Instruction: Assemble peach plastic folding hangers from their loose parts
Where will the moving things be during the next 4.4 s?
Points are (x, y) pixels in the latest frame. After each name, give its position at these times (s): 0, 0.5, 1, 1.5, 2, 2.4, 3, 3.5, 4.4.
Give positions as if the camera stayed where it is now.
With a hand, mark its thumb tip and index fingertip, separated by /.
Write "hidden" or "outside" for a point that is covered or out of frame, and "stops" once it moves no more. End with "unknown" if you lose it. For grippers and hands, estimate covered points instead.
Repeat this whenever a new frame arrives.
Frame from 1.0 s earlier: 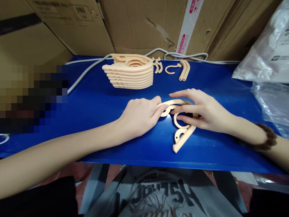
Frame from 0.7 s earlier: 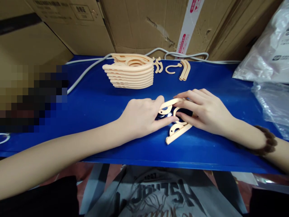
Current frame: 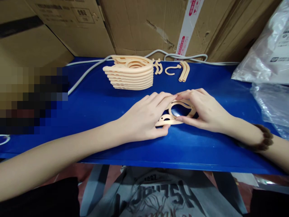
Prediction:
peach folding hanger: (175, 113) (175, 112) (174, 114) (130, 39) (131, 59) stops
peach hanger hook: (172, 70) (172, 70) (172, 70) (172, 70) (172, 70) (172, 70) (172, 70) (173, 83) (176, 105)
curved peach hanger arm: (183, 71) (183, 71) (183, 71) (183, 71) (183, 71) (183, 71) (183, 71) (183, 80) (183, 103)
curved peach hanger arm: (187, 71) (187, 71) (187, 71) (187, 71) (187, 71) (187, 71) (187, 71) (187, 79) (188, 97)
small peach S-shaped clip: (156, 68) (156, 68) (156, 68) (156, 68) (156, 68) (156, 68) (156, 68) (156, 68) (159, 91)
small peach S-shaped clip: (160, 67) (160, 67) (160, 67) (160, 67) (160, 67) (160, 67) (160, 67) (160, 67) (165, 90)
left hand: (166, 121)/(176, 99) (165, 119)/(177, 97) (168, 125)/(174, 102) (133, 70)/(127, 18) (130, 73)/(129, 45) (125, 76)/(128, 46) (143, 76)/(142, 35) (189, 77)/(183, 62) (184, 124)/(177, 101)
right hand: (175, 120)/(173, 101) (177, 125)/(175, 101) (176, 126)/(174, 104) (183, 105)/(181, 96) (180, 112)/(177, 112) (180, 113)/(177, 114) (180, 106)/(177, 99) (188, 77)/(184, 72) (186, 113)/(183, 108)

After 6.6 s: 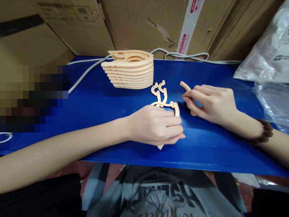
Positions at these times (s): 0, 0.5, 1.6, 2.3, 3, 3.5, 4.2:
peach hanger hook: (162, 105) (158, 106) (164, 104) (167, 108) (169, 99) (171, 92) (179, 96)
curved peach hanger arm: (173, 122) (174, 129) (176, 131) (173, 131) (171, 128) (171, 125) (167, 125)
left hand: (186, 134)/(172, 132) (184, 139)/(174, 136) (184, 141)/(180, 139) (182, 136)/(179, 136) (179, 131)/(179, 131) (178, 130)/(180, 129) (172, 128)/(178, 128)
right hand: (186, 99)/(184, 98) (180, 107)/(170, 104) (179, 110)/(175, 112) (179, 114)/(174, 110) (182, 109)/(181, 110) (183, 100)/(181, 104) (182, 105)/(185, 105)

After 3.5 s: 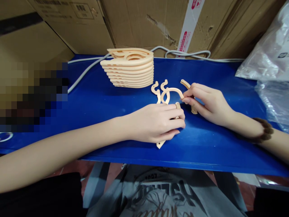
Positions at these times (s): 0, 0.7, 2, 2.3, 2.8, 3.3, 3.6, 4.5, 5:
peach hanger hook: (172, 91) (180, 95) (176, 96) (176, 96) (176, 96) (175, 97) (171, 100) stops
left hand: (179, 129)/(180, 128) (173, 127)/(178, 127) (172, 127)/(179, 129) (172, 125)/(179, 128) (173, 125)/(179, 127) (175, 125)/(178, 125) (174, 124)/(179, 123) stops
right hand: (184, 99)/(182, 102) (183, 104)/(185, 104) (183, 106)/(184, 106) (183, 106)/(184, 107) (183, 106)/(184, 106) (182, 106)/(182, 106) (182, 107)/(182, 108) stops

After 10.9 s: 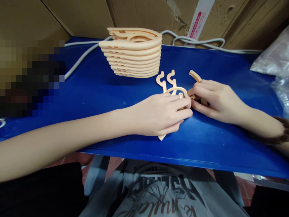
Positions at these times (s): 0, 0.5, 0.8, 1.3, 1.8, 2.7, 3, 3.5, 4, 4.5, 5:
peach hanger hook: (179, 89) (180, 89) (180, 89) (180, 89) (186, 88) (196, 81) (198, 78) (198, 81) (197, 83) (194, 86) (190, 85)
curved peach hanger arm: (175, 113) (176, 113) (176, 112) (176, 112) (176, 112) (176, 111) (177, 111) (177, 111) (179, 105) stops
left hand: (182, 118)/(185, 115) (182, 117)/(185, 114) (182, 117)/(186, 114) (182, 117)/(185, 114) (182, 117)/(185, 114) (184, 115)/(187, 112) (183, 114)/(188, 111) (182, 115)/(184, 106) (176, 113)/(185, 105) (175, 107)/(185, 103) (175, 107)/(184, 100)
right hand: (189, 101)/(189, 102) (189, 101)/(189, 102) (189, 101)/(189, 102) (189, 101)/(188, 102) (195, 93)/(193, 93) (192, 101)/(188, 101) (194, 99)/(192, 100) (193, 102)/(188, 101) (192, 103)/(192, 103) (191, 104)/(191, 103) (190, 104)/(192, 104)

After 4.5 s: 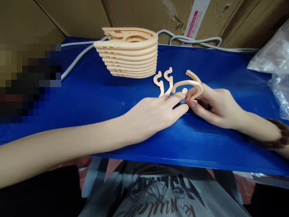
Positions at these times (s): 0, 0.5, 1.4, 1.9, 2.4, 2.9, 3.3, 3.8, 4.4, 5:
peach hanger hook: (191, 85) (187, 85) (185, 84) (184, 84) (184, 84) (184, 85) (183, 89) (183, 89) (182, 90) (178, 97)
curved peach hanger arm: (178, 104) (178, 104) (178, 100) (177, 99) stops
left hand: (173, 107)/(183, 102) (173, 107)/(181, 100) (170, 106)/(179, 100) (169, 107)/(180, 99) (169, 107)/(180, 98) (170, 107)/(180, 98) (171, 106)/(181, 98) (170, 106)/(181, 98) (170, 107)/(181, 97) (171, 107)/(179, 101)

